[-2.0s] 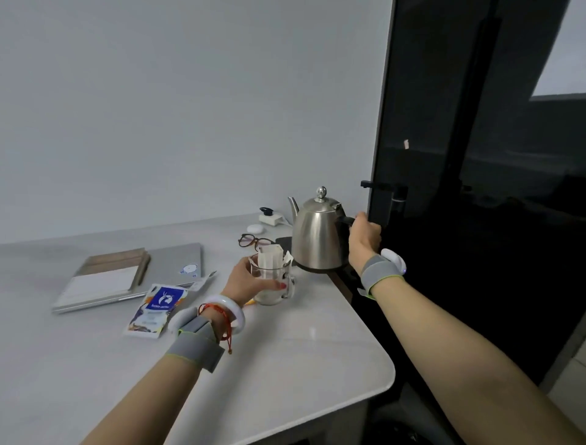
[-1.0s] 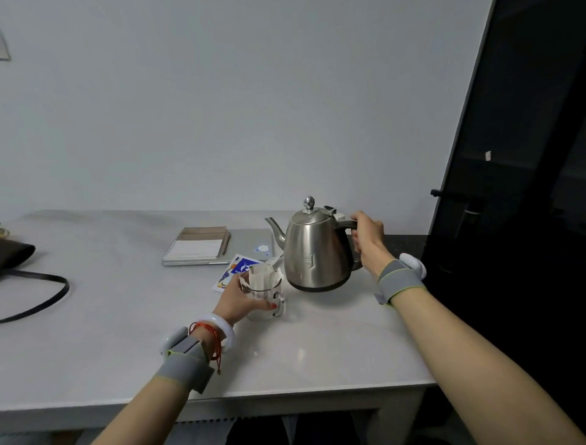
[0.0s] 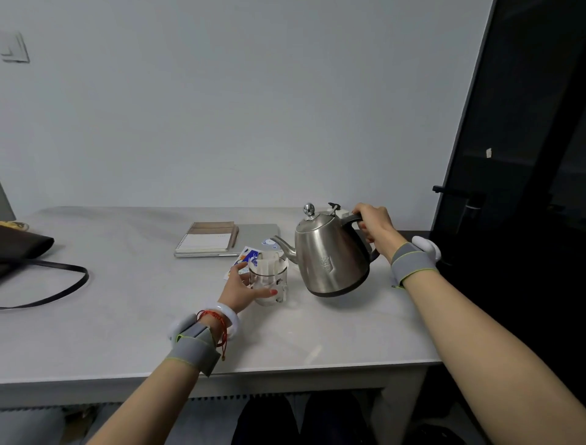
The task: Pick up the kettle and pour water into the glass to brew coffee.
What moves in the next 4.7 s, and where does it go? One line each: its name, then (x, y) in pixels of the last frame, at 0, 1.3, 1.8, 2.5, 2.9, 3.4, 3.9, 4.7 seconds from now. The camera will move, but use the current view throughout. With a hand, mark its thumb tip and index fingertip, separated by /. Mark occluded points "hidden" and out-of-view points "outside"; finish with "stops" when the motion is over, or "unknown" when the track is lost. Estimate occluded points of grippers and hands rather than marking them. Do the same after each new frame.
left hand: (274, 296)/(249, 266) (274, 293)/(250, 268) (272, 294)/(246, 273) (272, 302)/(248, 282) (267, 298)/(255, 276) (267, 299)/(257, 279) (283, 297)/(253, 278) (267, 284)/(266, 291)
right hand: (355, 212)/(360, 218) (342, 195)/(350, 204) (346, 195)/(353, 202) (349, 194)/(357, 202) (348, 194)/(357, 202) (354, 202)/(363, 209) (360, 207)/(370, 212) (358, 206)/(366, 211)

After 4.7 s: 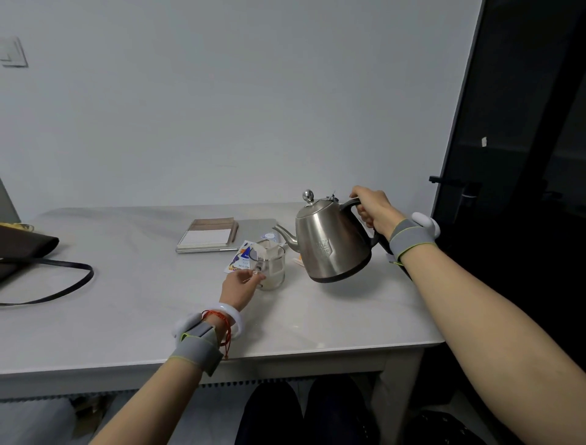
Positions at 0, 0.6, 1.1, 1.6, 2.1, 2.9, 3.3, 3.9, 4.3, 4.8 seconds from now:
left hand: (266, 275)/(265, 281) (249, 267)/(253, 273) (248, 265)/(237, 267) (272, 280)/(246, 260) (283, 285)/(254, 254) (279, 280)/(262, 252) (276, 283)/(261, 253) (272, 292)/(257, 256) (266, 294)/(252, 260) (268, 290)/(256, 263)
right hand: (352, 196)/(360, 201) (350, 196)/(359, 201) (351, 200)/(359, 207) (348, 201)/(355, 206) (350, 197)/(357, 204) (343, 193)/(352, 200) (342, 190)/(348, 200) (343, 186)/(350, 194) (349, 193)/(356, 200) (353, 195)/(361, 199)

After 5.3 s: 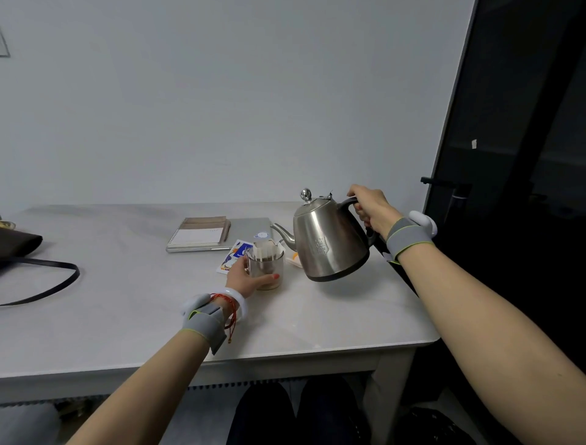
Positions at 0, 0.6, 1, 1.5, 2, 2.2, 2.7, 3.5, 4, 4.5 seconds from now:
stainless steel kettle: (330, 239) (324, 239) (324, 249) (323, 256) (322, 254) (322, 252) (323, 254) (323, 253) (325, 250) (326, 247)
glass mug with drip coffee bag: (266, 267) (264, 267) (261, 272) (261, 278) (262, 278) (261, 277) (261, 275) stops
left hand: (278, 277)/(254, 260) (278, 276)/(247, 258) (275, 281)/(244, 252) (277, 287)/(252, 254) (278, 288)/(252, 256) (277, 287)/(252, 257) (276, 289)/(253, 253) (272, 283)/(251, 258) (273, 282)/(254, 254) (273, 280)/(254, 254)
right hand: (350, 195)/(357, 200) (346, 199)/(353, 204) (347, 209)/(356, 214) (348, 217)/(356, 221) (345, 216)/(353, 221) (346, 213)/(354, 218) (347, 214)/(354, 219) (348, 212)/(355, 218) (349, 209)/(357, 215) (350, 205)/(359, 211)

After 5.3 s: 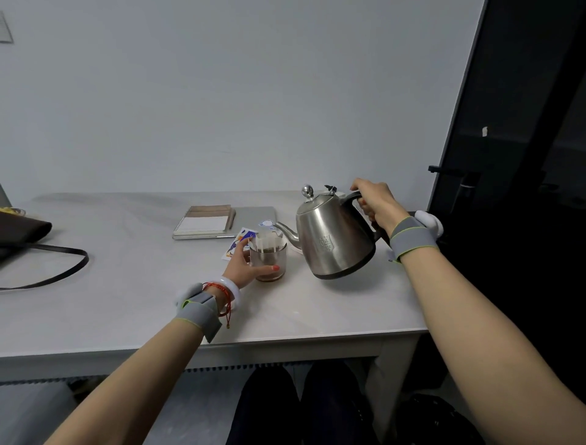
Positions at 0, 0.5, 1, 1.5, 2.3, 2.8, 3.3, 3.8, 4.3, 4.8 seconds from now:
left hand: (279, 272)/(255, 240) (269, 269)/(254, 244) (268, 271)/(254, 247) (270, 271)/(255, 249) (248, 273)/(245, 255) (252, 272)/(255, 254) (267, 273)/(264, 254) (269, 271)/(264, 252) (269, 275)/(265, 255) (267, 276)/(262, 250)
right hand: (352, 189)/(361, 195) (345, 177)/(353, 184) (340, 172)/(348, 179) (343, 178)/(351, 185) (349, 187)/(360, 191) (349, 188)/(358, 191) (350, 189)/(358, 193) (348, 189)/(357, 193) (348, 186)/(357, 190) (343, 180)/(350, 185)

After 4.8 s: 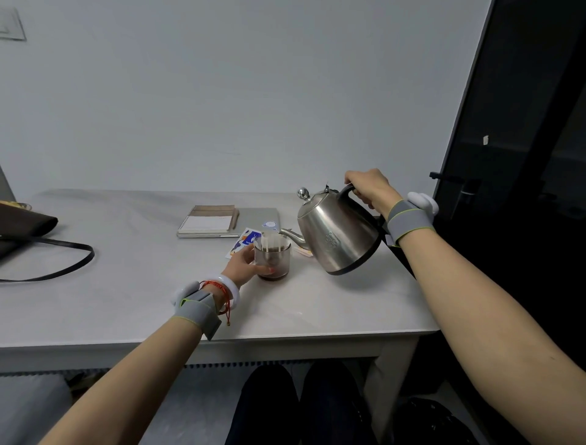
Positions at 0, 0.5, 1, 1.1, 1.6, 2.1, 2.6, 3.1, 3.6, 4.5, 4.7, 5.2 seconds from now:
left hand: (271, 275)/(265, 249) (270, 277)/(265, 252) (270, 278)/(266, 251) (269, 279)/(267, 252) (270, 279)/(267, 253) (269, 279)/(267, 251) (270, 280)/(267, 251) (266, 281)/(266, 252) (271, 279)/(265, 254) (274, 278)/(263, 252) (275, 276)/(264, 251) (257, 275)/(260, 250)
right hand: (348, 182)/(354, 187) (347, 179)/(352, 186) (348, 179)/(353, 184) (348, 180)/(353, 186) (348, 180)/(353, 185) (347, 180)/(353, 186) (348, 180)/(354, 185) (350, 183)/(358, 188) (357, 196)/(369, 199) (359, 197)/(371, 202) (360, 198)/(373, 202) (356, 190)/(366, 194)

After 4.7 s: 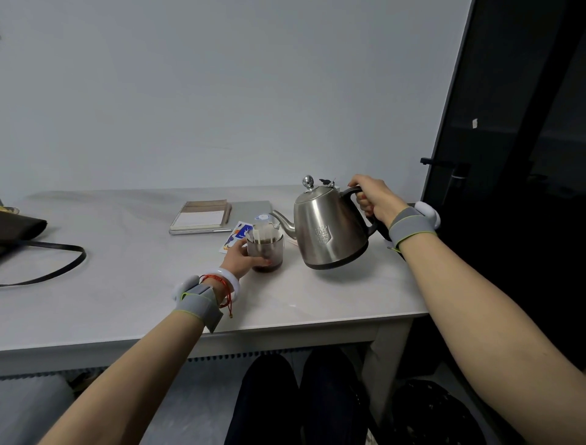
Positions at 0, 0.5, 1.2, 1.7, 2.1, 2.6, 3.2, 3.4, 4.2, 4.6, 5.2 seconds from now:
left hand: (268, 267)/(257, 244) (250, 267)/(253, 243) (251, 268)/(254, 244) (251, 268)/(254, 244) (251, 267)/(254, 244) (252, 268)/(253, 241) (252, 268)/(248, 243) (251, 269)/(252, 244) (255, 271)/(256, 245) (255, 268)/(255, 245) (278, 258)/(256, 240)
right hand: (350, 185)/(362, 189) (346, 178)/(355, 181) (338, 168)/(344, 173) (335, 167)/(340, 172) (336, 169)/(340, 175) (337, 167)/(343, 174) (349, 179)/(358, 180) stops

